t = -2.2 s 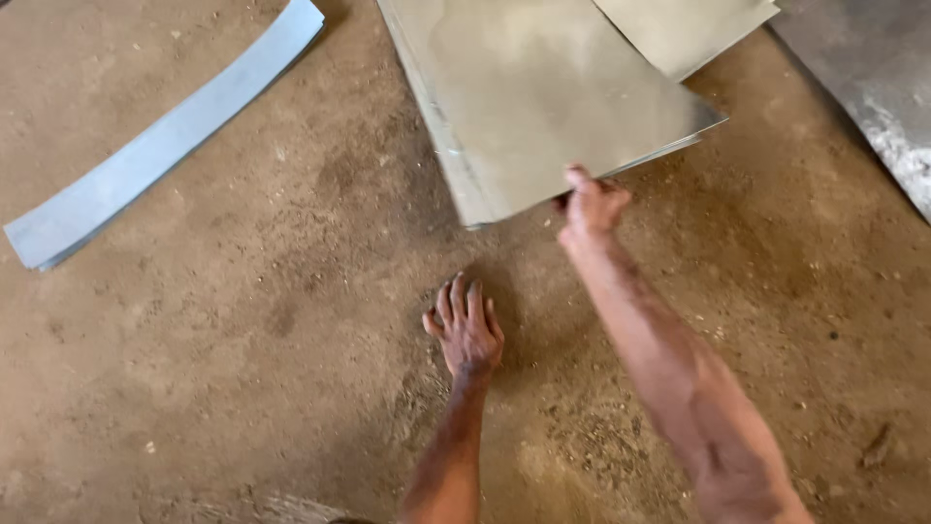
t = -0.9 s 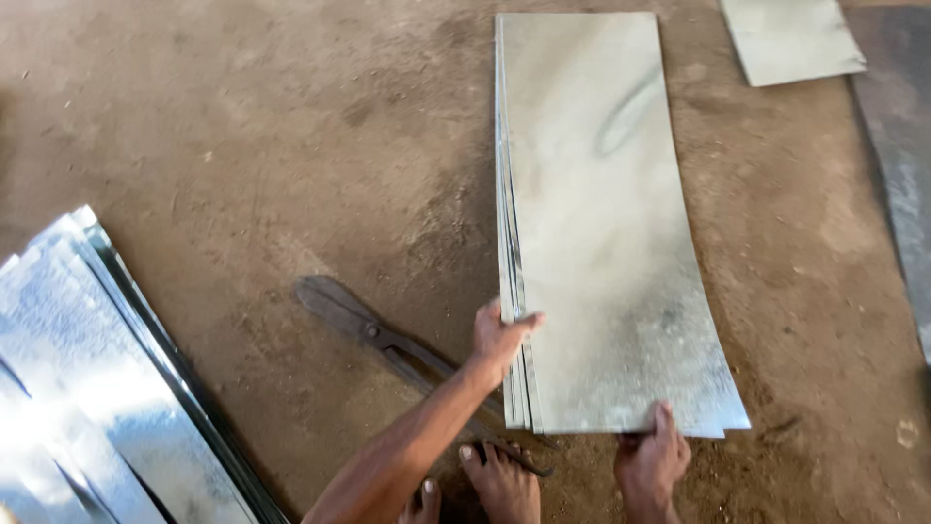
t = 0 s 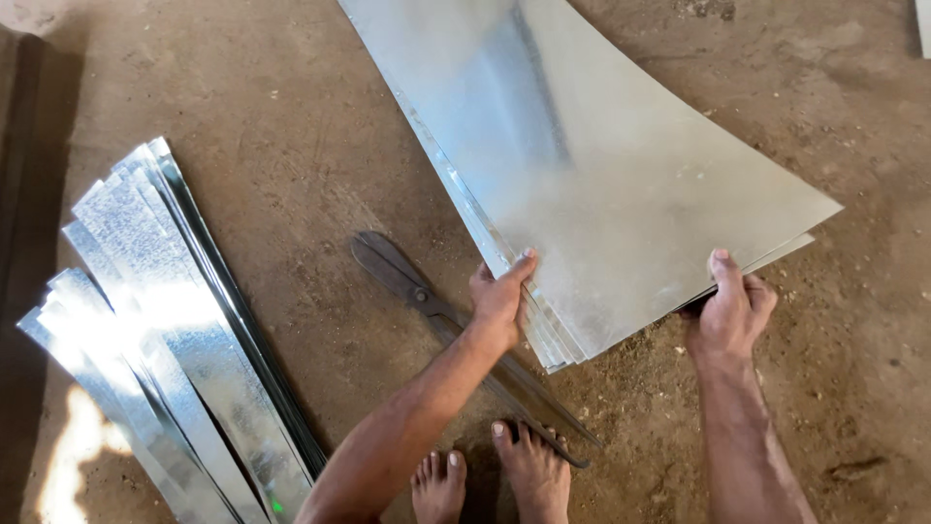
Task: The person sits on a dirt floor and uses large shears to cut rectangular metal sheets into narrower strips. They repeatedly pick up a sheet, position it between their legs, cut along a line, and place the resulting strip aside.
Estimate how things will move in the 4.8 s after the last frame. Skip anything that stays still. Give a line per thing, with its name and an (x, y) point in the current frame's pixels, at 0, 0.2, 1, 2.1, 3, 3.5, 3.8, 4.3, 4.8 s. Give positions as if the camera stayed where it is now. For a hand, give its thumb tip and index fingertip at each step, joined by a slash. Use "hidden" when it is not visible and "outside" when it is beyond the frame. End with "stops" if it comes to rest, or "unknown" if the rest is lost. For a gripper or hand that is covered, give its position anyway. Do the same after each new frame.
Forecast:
stack of wide metal sheets: (560, 167) (531, 144) stops
stack of narrower metal sheets: (924, 26) (924, 26) (924, 26) outside outside (892, 12) (770, 306) (761, 361) (825, 369)
left hand: (532, 256)/(512, 257) (463, 338)/(447, 317) (571, 297)/(565, 271) (579, 259)/(587, 166) (580, 260)/(589, 166) (587, 253)/(601, 156) (590, 245)/(601, 149) (759, 274)/(808, 243) (775, 288)/(829, 269)
right hand: (716, 259)/(715, 282) (739, 352)/(721, 363) (690, 401)/(680, 402) outside outside (790, 208)/(796, 210) (803, 484)/(809, 489) outside outside

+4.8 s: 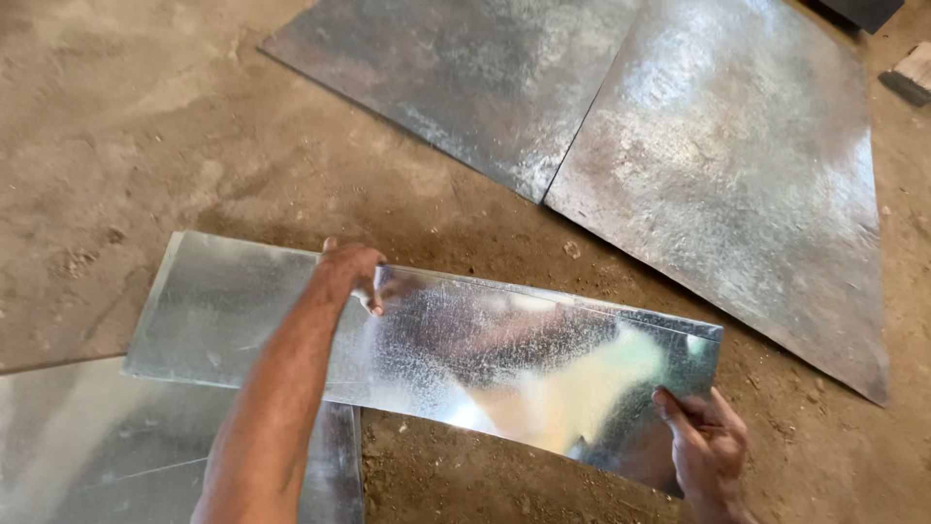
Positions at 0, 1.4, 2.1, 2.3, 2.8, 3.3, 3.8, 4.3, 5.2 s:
stack of narrower metal sheets: (429, 349) outside outside outside outside outside outside outside (236, 436)
left hand: (378, 319)/(385, 273) outside outside/(279, 515) outside/(271, 515) outside outside outside (364, 482)/(369, 477) outside
right hand: (668, 403)/(668, 401) outside (276, 441)/(242, 372) (350, 443)/(311, 369) (307, 443)/(305, 364) (299, 409)/(315, 367) (285, 408)/(317, 413) (336, 348)/(353, 338) (355, 417)/(353, 398)

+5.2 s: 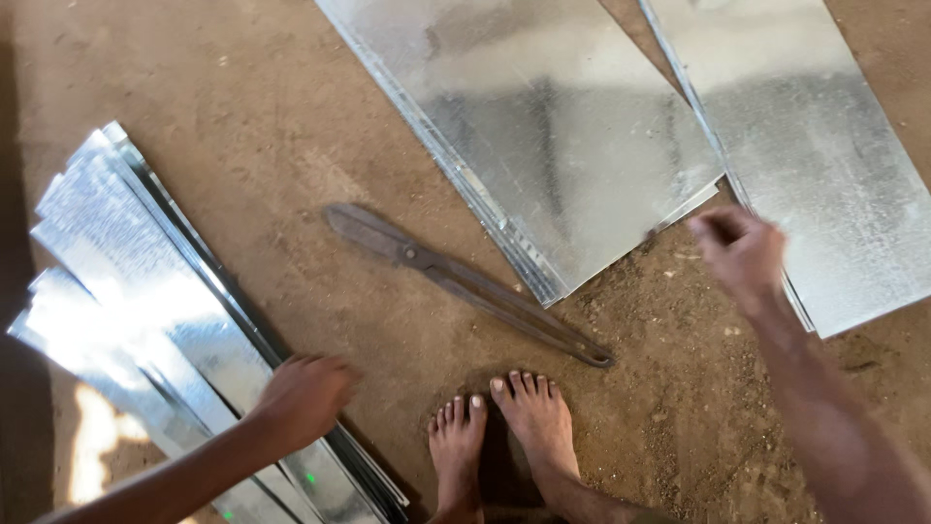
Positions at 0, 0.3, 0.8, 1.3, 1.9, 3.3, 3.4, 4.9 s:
large iron shears: (439, 271) (439, 271) (439, 271) (439, 271) (439, 271) (550, 335) (548, 337) (534, 333)
galvanized metal sheet: hidden hidden hidden hidden (541, 126) (401, 189) (406, 193) (460, 230)
left hand: (352, 394)/(362, 376) (354, 459)/(349, 429) (381, 455)/(318, 433) (398, 408)/(391, 382) (536, 272)/(542, 266) (418, 348)/(426, 342) (426, 352)/(433, 346) (424, 309)/(421, 297)
right hand: (668, 244)/(677, 232) (621, 246)/(645, 215) (596, 281)/(604, 239) (680, 211)/(676, 224) (672, 211)/(666, 224) (580, 362)/(598, 326) (584, 368)/(600, 327) (527, 414)/(510, 387)

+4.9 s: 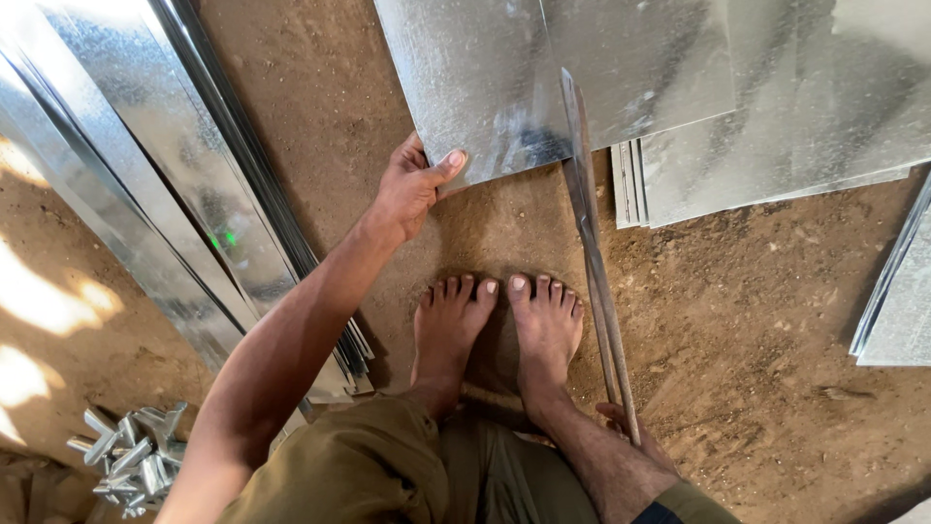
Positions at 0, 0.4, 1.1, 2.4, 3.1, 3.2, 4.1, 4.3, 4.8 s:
large iron shears: (592, 247) (589, 245) (584, 248) (597, 237) (591, 178) (580, 143) (564, 92) (560, 82) (570, 85)
galvanized metal sheet: (553, 65) (554, 68) (547, 63) (556, 103) (564, 109) (553, 82) (554, 52) stops
left hand: (461, 156)/(458, 137) (461, 160)/(456, 137) (465, 138)/(451, 117) (478, 191)/(473, 171) (478, 226)/(482, 198) (467, 239)/(484, 201) (482, 238)/(490, 215) (477, 235)/(484, 211) (473, 229)/(483, 208)
right hand: (525, 314)/(520, 282) (521, 309)/(537, 283) (515, 288)/(540, 287) (620, 399)/(631, 384) (618, 334)/(626, 312) (607, 327)/(617, 302) (609, 284)/(605, 290) (606, 274)/(601, 267) (583, 193)/(583, 189)

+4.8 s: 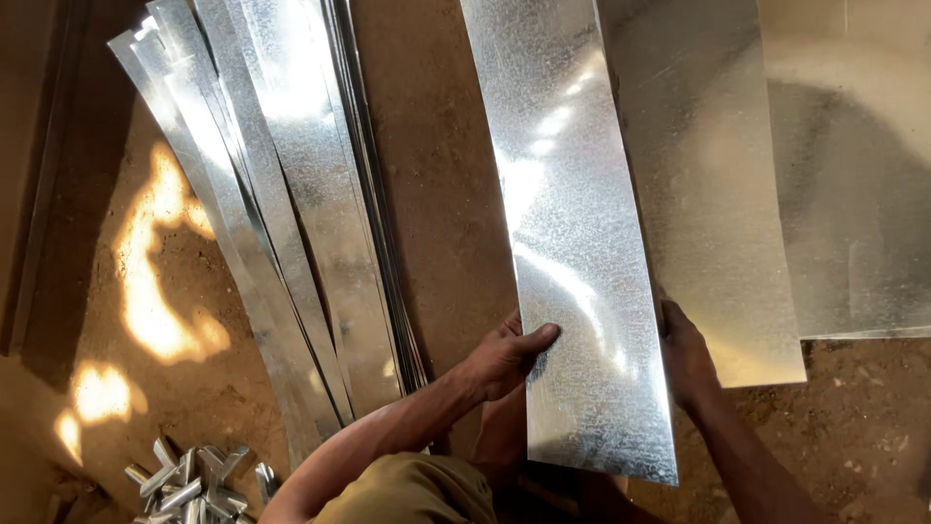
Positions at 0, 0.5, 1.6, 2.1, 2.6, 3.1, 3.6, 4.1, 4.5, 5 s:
large iron shears: (640, 218) (635, 207) (661, 275) (656, 240) (653, 209) (639, 233) (611, 245) stops
galvanized metal sheet: (633, 189) (719, 139) (725, 247) (727, 249) (724, 240) (716, 251) (711, 251) (740, 212) (535, 146) (445, 117)
galvanized metal strip: hidden (535, 223) (587, 326) (586, 327) (579, 324) (526, 289) (454, 129) (396, 159) (396, 159) hidden
left hand: (555, 327)/(562, 310) (456, 254)/(484, 265) (569, 335)/(562, 306) (567, 336)/(565, 315) (563, 342)/(562, 318) (510, 245)/(498, 237) (427, 54)/(408, 53) (524, 244)/(520, 214) (516, 262)/(509, 246) (442, 224)/(435, 220)
right hand: (651, 310)/(646, 305) (639, 294)/(652, 282) (674, 435)/(672, 431) (673, 407)/(668, 407) (671, 372)/(669, 367) (658, 372)/(672, 378) (700, 428)/(757, 413) (590, 369)/(614, 367) (639, 222)/(650, 204) (812, 315)/outside

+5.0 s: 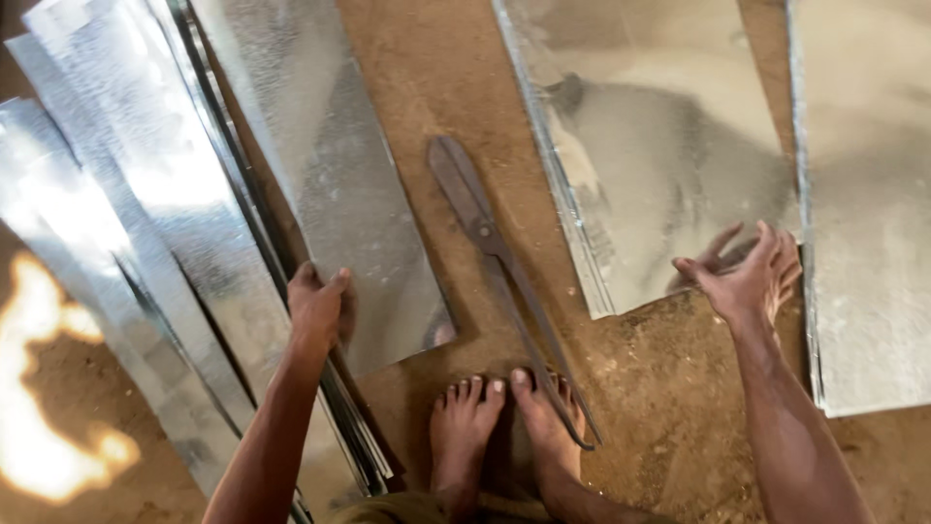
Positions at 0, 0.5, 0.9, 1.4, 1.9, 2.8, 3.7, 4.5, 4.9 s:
large iron shears: (498, 258) (498, 258) (498, 258) (498, 258) (504, 249) (489, 250) (581, 344) (585, 341) (584, 335)
galvanized metal sheet: (320, 167) (375, 173) stops
galvanized metal sheet: hidden (650, 137) (646, 144) (655, 148) (646, 158) (606, 154) (530, 154) (509, 178) (518, 185)
left hand: (346, 268)/(338, 266) (481, 337)/(481, 313) (609, 290)/(597, 280) (627, 264)/(617, 264) (617, 278)/(579, 264) (523, 286)/(527, 276) (471, 258)/(466, 244) (462, 258)/(446, 254) (467, 261)/(455, 255)
right hand: (680, 272)/(771, 227) (703, 261)/(758, 245) (727, 280)/(729, 274) (784, 322)/(758, 327) (616, 403)/(626, 388) (596, 412)/(609, 383) (537, 377)/(545, 354) (544, 383)/(563, 365) (550, 393)/(556, 362)

